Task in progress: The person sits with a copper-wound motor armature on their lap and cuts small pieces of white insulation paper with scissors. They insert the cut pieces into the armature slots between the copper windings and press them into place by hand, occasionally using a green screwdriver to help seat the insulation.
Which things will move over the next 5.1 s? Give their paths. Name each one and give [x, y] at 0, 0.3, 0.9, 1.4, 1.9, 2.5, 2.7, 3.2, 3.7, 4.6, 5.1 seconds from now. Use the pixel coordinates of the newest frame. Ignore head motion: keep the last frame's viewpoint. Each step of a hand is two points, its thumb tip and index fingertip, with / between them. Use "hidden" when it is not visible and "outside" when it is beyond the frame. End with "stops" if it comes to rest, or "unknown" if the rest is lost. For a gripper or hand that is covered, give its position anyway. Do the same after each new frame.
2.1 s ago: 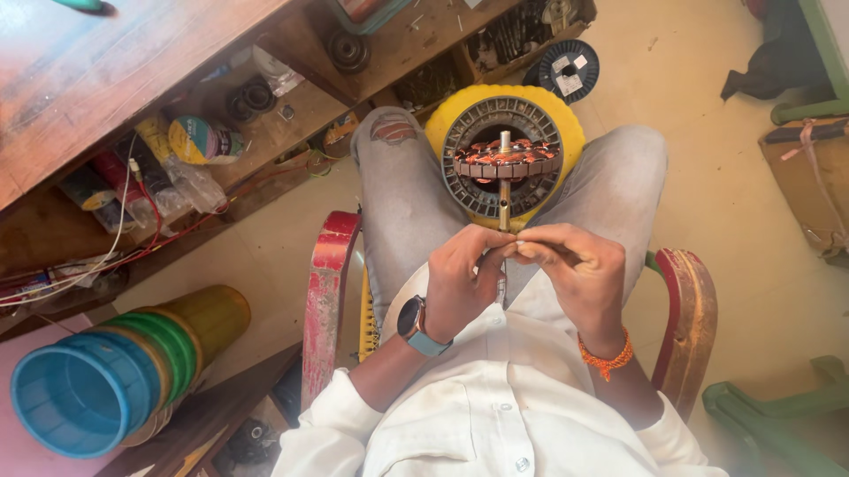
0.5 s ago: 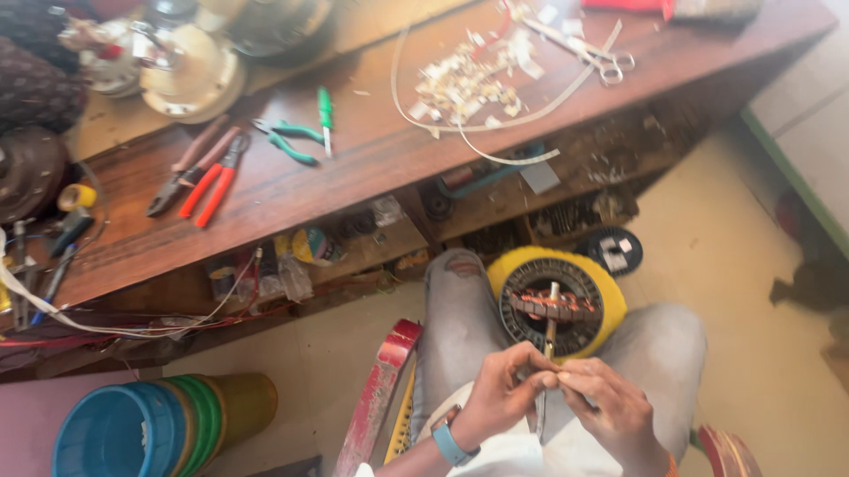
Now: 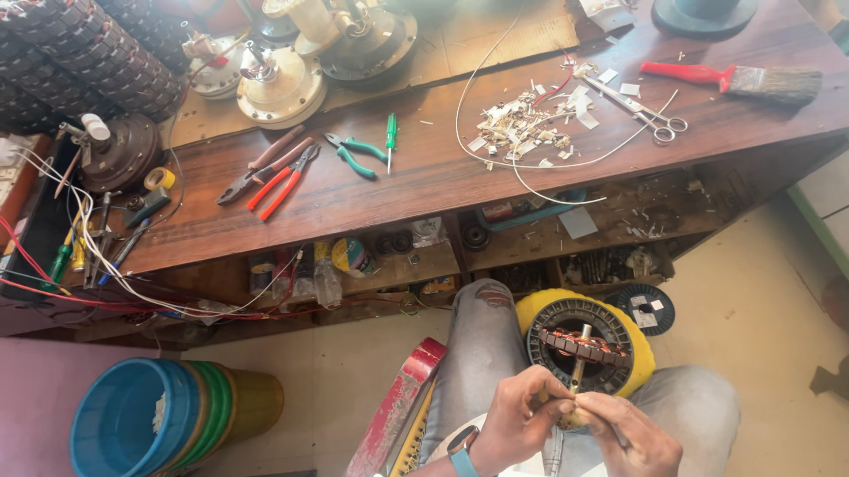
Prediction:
copper-wound motor armature: [585, 347] [585, 347] [585, 347] [585, 347] [583, 357] [574, 335] [576, 334] [576, 325] [576, 324] [576, 325] [572, 330]
small folded white insulation piece: [573, 396] [573, 391] [566, 402] [605, 430] [647, 461] [602, 362] [597, 355] [584, 329] [599, 305] [594, 305] [593, 314]
left hand: [568, 405]/[565, 400] [563, 398]/[562, 397] [559, 417]/[563, 399] [551, 417]/[564, 410] [572, 393]/[621, 360] [593, 351]/[600, 276] [594, 343]/[607, 303] [586, 318]/[596, 292] [583, 318]/[593, 291] [583, 319]/[594, 294] [583, 319]/[595, 301]
right hand: [585, 412]/[588, 396] [581, 398]/[579, 386] [573, 402]/[573, 393] [566, 410]/[551, 397] [652, 467]/[654, 462] [606, 362]/[610, 359] [599, 357]/[606, 354] [588, 325]/[597, 327] [605, 308]/[611, 303] [601, 309]/[604, 302] [601, 320]/[604, 313]

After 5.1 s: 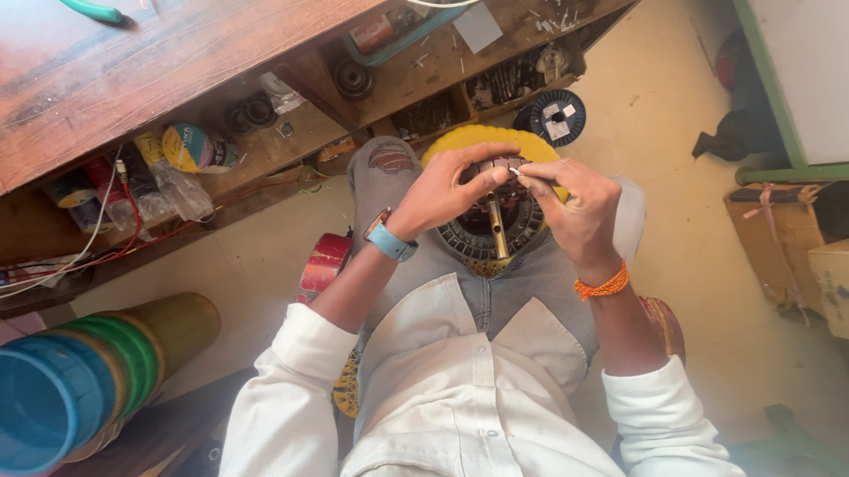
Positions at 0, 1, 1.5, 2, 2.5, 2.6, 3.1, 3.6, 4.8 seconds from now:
copper-wound motor armature: [492, 179] [514, 177] [500, 175] [494, 177] [489, 215] [493, 215] [503, 199] [500, 192] [499, 208]
small folded white insulation piece: [515, 171] [525, 172] [506, 173] [493, 182] [499, 220] [503, 223] [513, 211] [510, 202] [506, 227]
left hand: [504, 179]/[515, 151] [516, 181]/[523, 155] [504, 181]/[505, 158] [495, 193]/[488, 170] [481, 230]/[508, 196] [491, 238]/[505, 198] [513, 214]/[501, 178] [508, 205]/[497, 175] [508, 232]/[496, 196]
right hand: [525, 176]/[527, 168] [537, 181]/[534, 170] [520, 184]/[511, 173] [506, 188]/[494, 180] [494, 223]/[512, 197] [501, 228]/[514, 197] [512, 218]/[522, 183] [506, 205]/[520, 175] [506, 229]/[521, 197]

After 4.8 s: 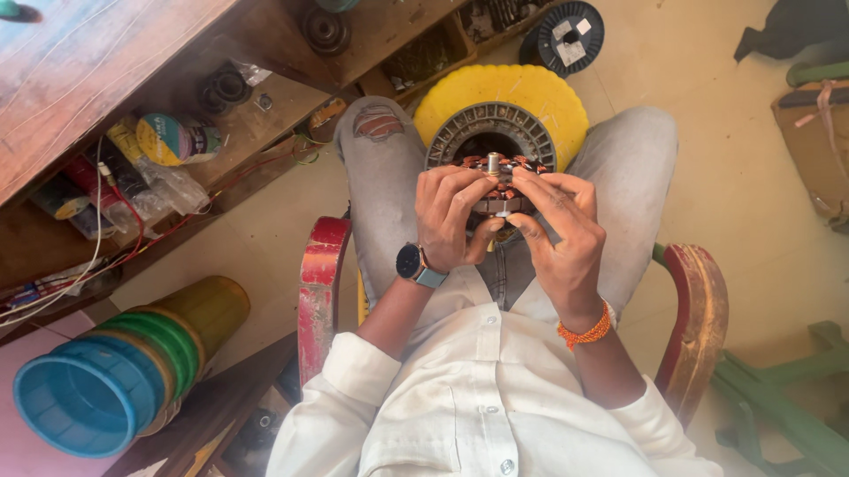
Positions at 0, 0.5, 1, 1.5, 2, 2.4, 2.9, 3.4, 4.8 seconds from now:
copper-wound motor armature: [494, 193] [495, 185] [489, 180] [489, 173] [485, 195] [485, 202] [487, 196] [487, 192] [401, 166]
small folded white insulation piece: [504, 215] [506, 206] [502, 198] [503, 191] [497, 213] [497, 212] [498, 201] hidden hidden
left hand: [507, 218]/[489, 179] [508, 202]/[487, 173] [504, 203]/[482, 171] [506, 195]/[484, 168] [499, 215]/[479, 184] [497, 221]/[479, 192] [499, 213]/[479, 187] [470, 212]/[478, 182] [354, 193]/[369, 179]
right hand: [504, 217]/[519, 179] [505, 206]/[517, 176] [499, 200]/[512, 173] [502, 192]/[512, 167] [495, 216]/[507, 185] [495, 224]/[512, 179] [495, 210]/[506, 185] [570, 201]/[562, 177] outside

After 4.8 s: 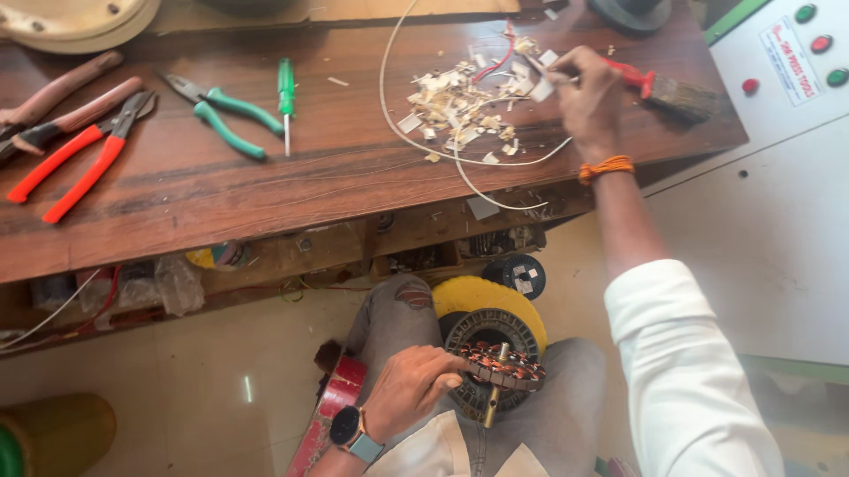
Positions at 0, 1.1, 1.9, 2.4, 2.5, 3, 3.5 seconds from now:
white insulation paper rectangle: hidden [500, 139] [503, 142] [524, 191] stops
short curved white insulation strip: [480, 193] [480, 193] [480, 193] [480, 193] [485, 205] [580, 190] hidden
left hand: [462, 378]/[461, 368] [459, 373]/[463, 370] [470, 382]/[472, 379] [471, 389]/[475, 383] [471, 392]/[475, 386] [480, 396]/[482, 391] [475, 376]/[475, 370]
right hand: [543, 60]/[547, 53] [556, 139]/[529, 137] [506, 194]/[508, 140] [528, 201]/[529, 196] [535, 205]/[540, 205] [615, 218]/[615, 212] [666, 42]/[679, 14]

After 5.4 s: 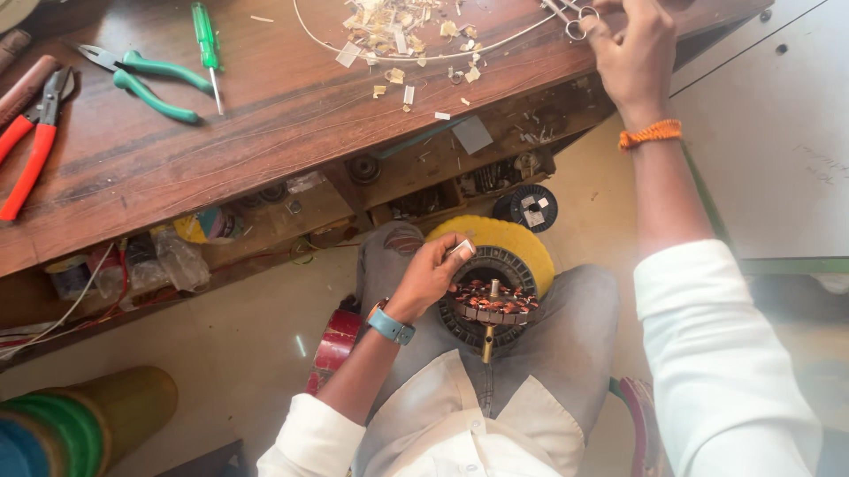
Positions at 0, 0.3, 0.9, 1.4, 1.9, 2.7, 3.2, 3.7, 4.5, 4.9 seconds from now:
white insulation paper rectangle: [462, 249] [450, 232] [467, 245] [524, 288] [530, 304] [533, 307] [528, 291] [543, 327] [547, 323] [549, 320]
steel scissors: [560, 9] [576, 35] [649, 133] [548, 337] [541, 353] [543, 354] [568, 379] [642, 301] [620, 330] [657, 324]
left hand: [479, 240]/[479, 247] [462, 220]/[465, 214] [465, 236]/[469, 232] [521, 278]/[521, 279] [529, 295]/[527, 294] [531, 297]/[531, 294] [525, 283]/[529, 284] [543, 331]/[544, 300] [557, 331]/[555, 327] [544, 329]/[551, 315]
right hand: [574, 6]/outside [576, 36]/[594, 34] [595, 182]/[593, 163] [555, 407]/[531, 371] [545, 430]/[521, 386] [545, 431]/[527, 391] [564, 404]/[545, 389] [562, 335]/[571, 300] [553, 330]/[564, 319] [557, 330]/[568, 314]

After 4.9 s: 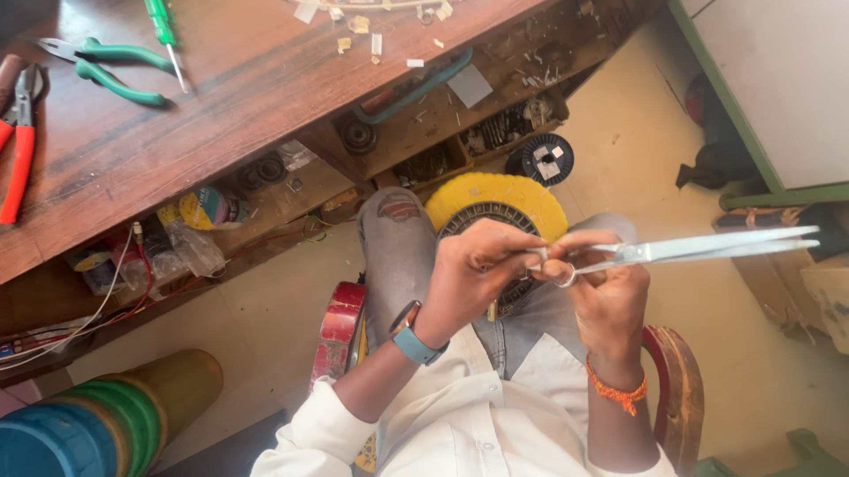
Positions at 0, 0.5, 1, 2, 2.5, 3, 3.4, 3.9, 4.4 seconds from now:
white insulation paper rectangle: [540, 256] [510, 250] [508, 255] [497, 212] [510, 237] [506, 243] [510, 244] [508, 259] [489, 218]
steel scissors: [663, 250] [527, 298] [530, 306] [542, 280] [531, 290] [536, 294] [540, 293] [548, 304] [579, 262]
left hand: [532, 264]/[537, 249] [505, 244]/[507, 241] [500, 244]/[502, 243] [489, 217]/[488, 202] [496, 237]/[502, 229] [496, 237]/[504, 234] [498, 238]/[504, 237] [503, 255]/[506, 252] [483, 218]/[485, 219]
right hand: [550, 266]/[562, 249] [532, 375]/[508, 329] [530, 375]/[511, 338] [531, 349]/[518, 307] [529, 355]/[516, 328] [537, 361]/[530, 346] [532, 364]/[521, 325] [547, 385]/[533, 345] [566, 327]/[557, 307]

